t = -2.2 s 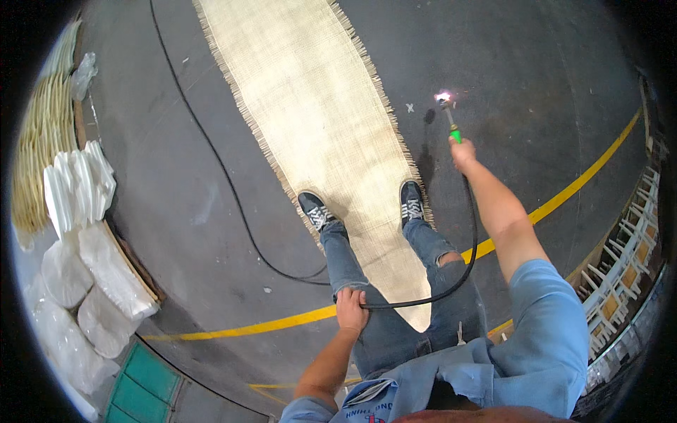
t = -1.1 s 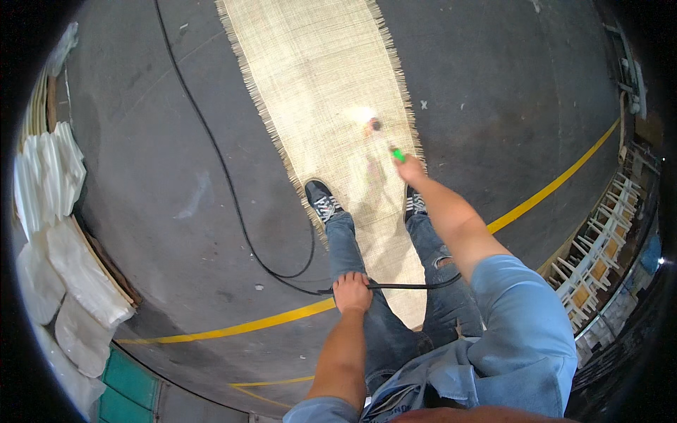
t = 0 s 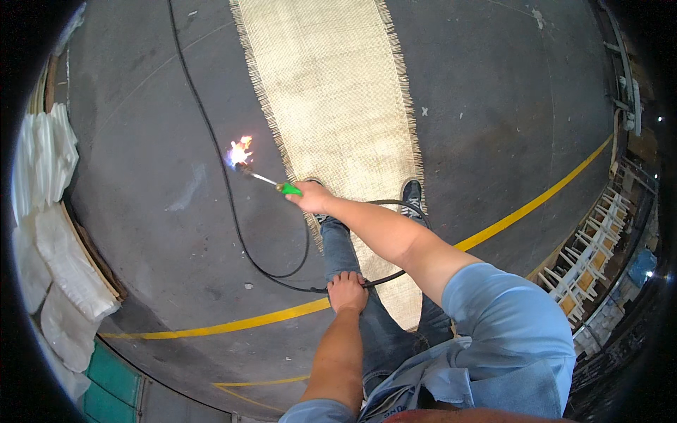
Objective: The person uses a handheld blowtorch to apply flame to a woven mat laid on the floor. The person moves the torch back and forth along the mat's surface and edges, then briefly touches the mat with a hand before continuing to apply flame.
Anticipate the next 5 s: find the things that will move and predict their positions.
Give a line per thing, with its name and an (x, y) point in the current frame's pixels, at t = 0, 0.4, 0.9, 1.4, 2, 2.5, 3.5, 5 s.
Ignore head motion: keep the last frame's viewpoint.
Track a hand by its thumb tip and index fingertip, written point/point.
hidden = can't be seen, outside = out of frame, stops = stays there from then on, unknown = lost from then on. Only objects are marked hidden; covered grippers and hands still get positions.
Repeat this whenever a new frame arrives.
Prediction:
blowtorch with green handle: (274, 184) (363, 144) (438, 124) (307, 157) (392, 120) (424, 109) (374, 117) (329, 115)
black gas hose: (370, 284) (369, 289) (369, 287) (373, 283) (376, 282) (368, 285) (370, 285) (376, 269)
right hand: (287, 196)/(295, 194) (372, 149)/(378, 152) (433, 133)/(437, 140) (309, 172)/(317, 172) (381, 135)/(389, 138) (424, 119)/(430, 126) (378, 123)/(384, 127) (325, 138)/(334, 140)

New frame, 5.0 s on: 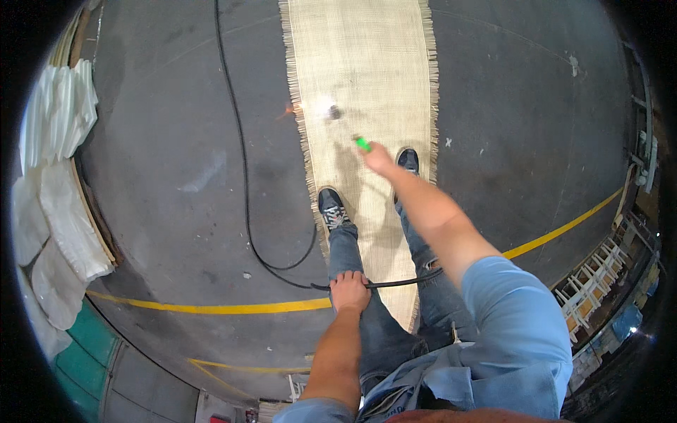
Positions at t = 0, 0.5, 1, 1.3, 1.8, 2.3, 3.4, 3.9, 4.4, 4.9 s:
blowtorch with green handle: (354, 136) (488, 120) (336, 136) (272, 165) (430, 128) (396, 115) (473, 108) (424, 104) (255, 128) (428, 115)
black gas hose: (373, 286) (379, 282) (380, 287) (374, 291) (370, 294) (380, 287) (373, 282) (363, 253) (346, 249) (344, 254)
left hand: (356, 292)/(352, 288) (370, 287)/(366, 282) (370, 290)/(366, 286) (365, 294)/(364, 290) (366, 288)/(362, 285) (367, 287)/(363, 284) (362, 275)/(358, 275) (352, 247)/(346, 247) (338, 244)/(333, 242) (341, 242)/(334, 241)
right hand: (347, 158)/(355, 160) (476, 137)/(479, 144) (335, 152)/(344, 155) (284, 179)/(293, 178) (435, 134)/(442, 137) (390, 127)/(397, 129) (469, 117)/(471, 125) (421, 115)/(426, 123) (268, 140)/(280, 143) (434, 119)/(439, 126)

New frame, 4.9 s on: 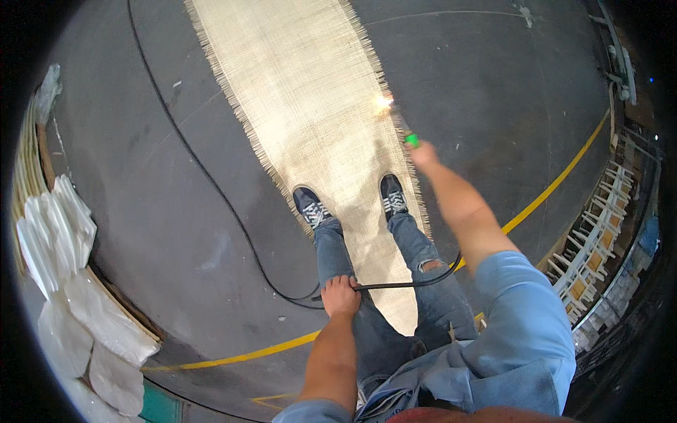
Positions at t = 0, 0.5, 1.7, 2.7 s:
blowtorch with green handle: (406, 130) (408, 131) (457, 110) (277, 165)
right hand: (413, 134)/(420, 137) (414, 139)/(422, 141) (449, 121)/(456, 130) (287, 180)/(297, 177)

